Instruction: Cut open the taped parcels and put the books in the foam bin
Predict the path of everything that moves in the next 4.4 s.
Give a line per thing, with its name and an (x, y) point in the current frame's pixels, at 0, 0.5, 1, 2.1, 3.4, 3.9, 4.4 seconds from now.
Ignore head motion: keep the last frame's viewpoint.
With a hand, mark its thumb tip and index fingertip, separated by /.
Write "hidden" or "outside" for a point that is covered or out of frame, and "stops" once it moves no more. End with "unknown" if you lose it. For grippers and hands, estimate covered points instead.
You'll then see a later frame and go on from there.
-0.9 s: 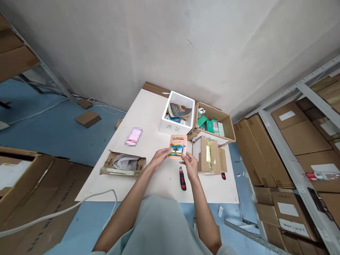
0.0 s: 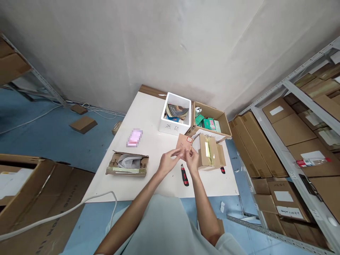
small pink book with illustrated cover: (184, 145) (186, 148) (184, 144) (185, 146) (187, 139) (175, 162) (183, 104)
left hand: (182, 155)/(182, 150) (181, 149)/(179, 149) (184, 153)/(184, 150) (178, 143)/(176, 142) (182, 133)/(175, 144) unknown
right hand: (186, 148)/(184, 152) (192, 149)/(187, 144) (181, 150)/(179, 148) (189, 146)/(188, 144) (194, 139)/(192, 147) (178, 161)/(178, 162) (178, 142)/(181, 132)

